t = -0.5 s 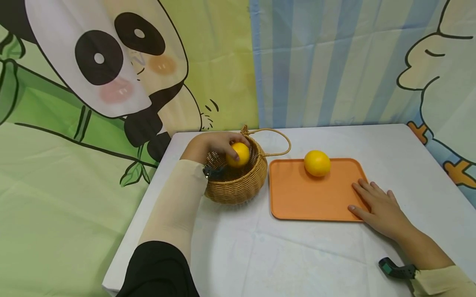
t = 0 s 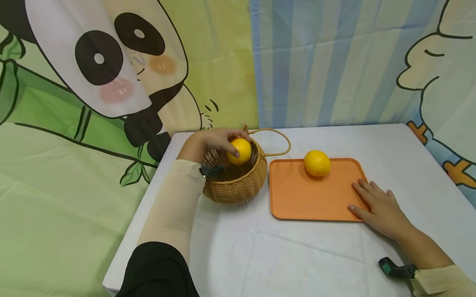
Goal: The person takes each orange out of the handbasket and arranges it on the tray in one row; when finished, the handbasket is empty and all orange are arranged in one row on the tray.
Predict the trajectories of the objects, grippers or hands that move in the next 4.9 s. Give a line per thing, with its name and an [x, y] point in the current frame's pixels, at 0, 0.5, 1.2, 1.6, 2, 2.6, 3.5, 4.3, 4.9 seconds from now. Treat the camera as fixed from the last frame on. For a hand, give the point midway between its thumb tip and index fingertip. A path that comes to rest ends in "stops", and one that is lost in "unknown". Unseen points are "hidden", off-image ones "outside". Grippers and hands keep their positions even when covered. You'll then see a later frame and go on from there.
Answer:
orange: [239, 151] [245, 144] [273, 140] [292, 143] [304, 155] [318, 178] [322, 200] [324, 204] [323, 204]
left hand: [243, 150] [249, 141] [276, 136] [295, 139] [309, 152] [324, 177] [329, 200] stops

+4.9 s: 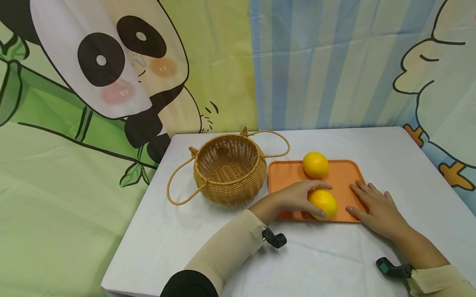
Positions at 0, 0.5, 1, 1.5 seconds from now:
left hand: [329, 203] [326, 200] [320, 198] unknown

